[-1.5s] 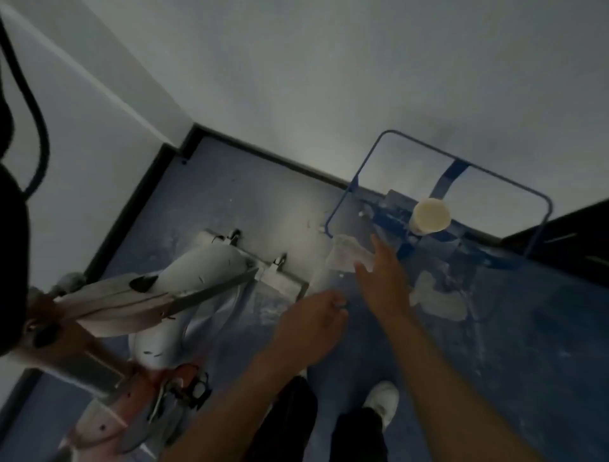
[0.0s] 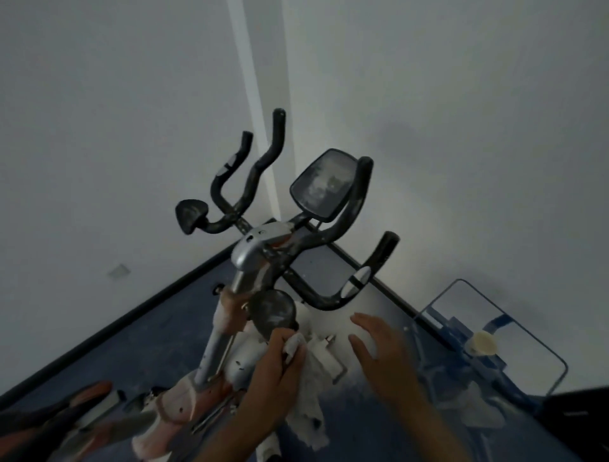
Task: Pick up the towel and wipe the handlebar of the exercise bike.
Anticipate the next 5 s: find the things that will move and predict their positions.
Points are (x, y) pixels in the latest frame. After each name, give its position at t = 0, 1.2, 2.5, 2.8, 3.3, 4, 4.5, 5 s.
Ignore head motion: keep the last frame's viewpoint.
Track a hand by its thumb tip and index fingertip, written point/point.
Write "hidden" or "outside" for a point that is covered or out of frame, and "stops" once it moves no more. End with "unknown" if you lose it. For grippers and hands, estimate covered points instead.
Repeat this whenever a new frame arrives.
small white towel: (306, 395) (277, 335) (230, 346) (276, 319) (280, 315) (226, 346) (228, 343) (230, 337)
left hand: (301, 343)/(301, 354) (282, 335)/(284, 325) (290, 322)/(293, 316) (275, 325)/(279, 319) (278, 321)/(283, 316) (290, 318)/(295, 311) (290, 313)/(294, 307) (286, 303)/(292, 296)
right hand: (351, 337)/(350, 319) (334, 303)/(340, 280) (333, 301)/(339, 279) (335, 307)/(342, 283) (333, 307)/(339, 284) stops

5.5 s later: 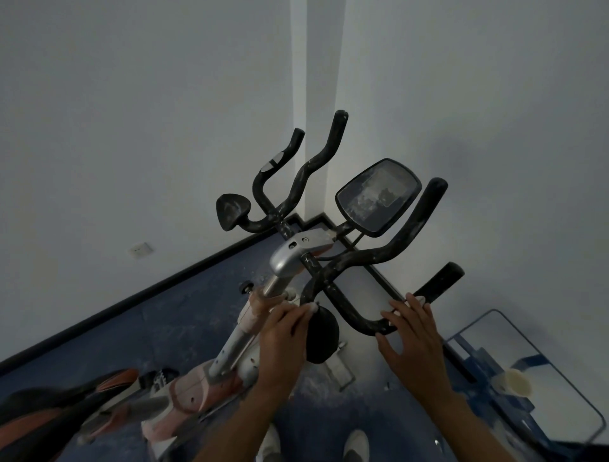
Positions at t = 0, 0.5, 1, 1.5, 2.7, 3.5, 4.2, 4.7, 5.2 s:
small white towel: (313, 307) (316, 307) (299, 318) (296, 331) (334, 331) (283, 380) (356, 357) (439, 314) (438, 316)
left hand: (310, 317)/(314, 307) (313, 316)/(317, 307) (305, 318)/(309, 313) (304, 348)/(302, 331) (331, 341)/(338, 333) (292, 337)/(295, 333) (353, 344)/(353, 344) (338, 352)/(340, 329) (338, 351)/(338, 334)
right hand: (380, 332)/(384, 313) (379, 333)/(383, 313) (380, 333)/(384, 313) (379, 332)/(383, 312) (379, 332)/(383, 314) (378, 332)/(383, 313) (338, 370)/(346, 329) (440, 319)/(443, 305) (462, 259)/(453, 258)

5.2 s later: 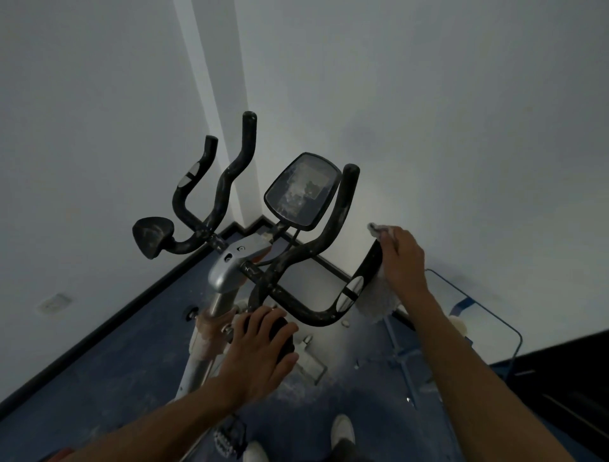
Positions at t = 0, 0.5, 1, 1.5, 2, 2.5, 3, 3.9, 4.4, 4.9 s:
small white towel: (377, 291) (380, 296) (380, 258) (372, 260) (365, 275) (368, 260) (356, 265) (357, 261) (370, 262) (359, 281)
right hand: (385, 234)/(379, 234) (383, 232)/(370, 233) (387, 250)/(384, 241) (368, 272)/(365, 256) (362, 284)/(360, 268) (375, 255)/(374, 240) (363, 262)/(366, 256) (361, 263)/(359, 258) (369, 266)/(370, 258) (363, 274)/(365, 262)

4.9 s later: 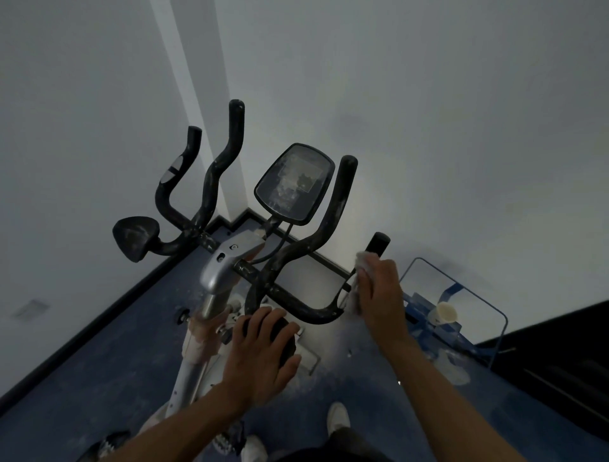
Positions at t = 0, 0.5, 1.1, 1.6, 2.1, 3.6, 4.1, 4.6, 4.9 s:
small white towel: (360, 276) (342, 301) (330, 338) (331, 319) (341, 297) (305, 333) (305, 336) (305, 340) (309, 338)
right hand: (364, 270)/(365, 257) (340, 285)/(339, 281) (331, 322)/(326, 309) (334, 312)/(332, 295) (338, 298)/(337, 283) (289, 309)/(285, 302) (281, 303)/(278, 294) (276, 299)/(273, 293) (293, 318)/(284, 310)

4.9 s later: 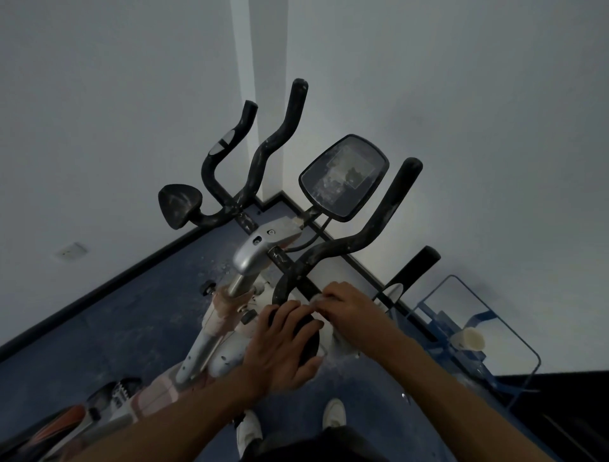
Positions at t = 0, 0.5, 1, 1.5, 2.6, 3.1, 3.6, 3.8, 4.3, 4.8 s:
small white towel: (333, 341) (331, 351) (333, 338) (326, 340) (283, 235) (275, 269) (275, 270) (271, 282) (257, 290) (271, 275)
left hand: (321, 350)/(315, 326) (321, 351)/(315, 326) (320, 349)/(315, 325) (333, 327)/(328, 319) (288, 246)/(292, 240) (269, 276)/(294, 247) (263, 272)/(287, 253) (282, 268)/(295, 260) (280, 258)/(297, 256) (265, 277)/(289, 259)
right hand: (320, 317)/(312, 307) (314, 304)/(309, 291) (322, 310)/(320, 300) (323, 319)/(329, 321) (324, 293)/(329, 298) (327, 287)/(334, 299) (330, 289)/(337, 299) stops

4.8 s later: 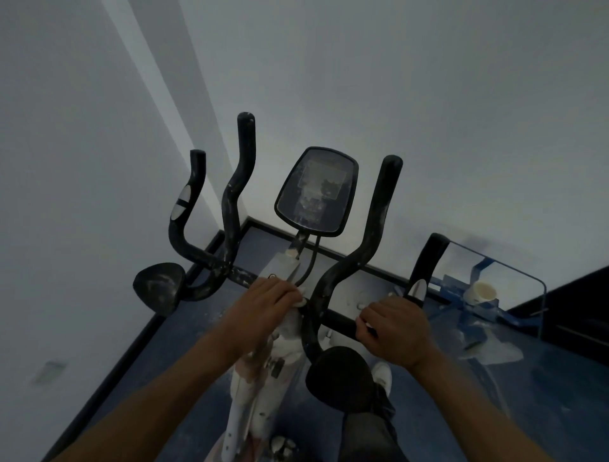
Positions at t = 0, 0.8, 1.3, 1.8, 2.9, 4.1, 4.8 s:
small white towel: (290, 322) (297, 320) (311, 337) (307, 341) (324, 341) (299, 364) (312, 316)
left hand: (284, 326)/(302, 299) (296, 306)/(308, 294) (315, 351)/(313, 330) (307, 352)/(311, 333) (327, 343)/(324, 334) (308, 351)/(318, 341) (306, 322)/(313, 314)

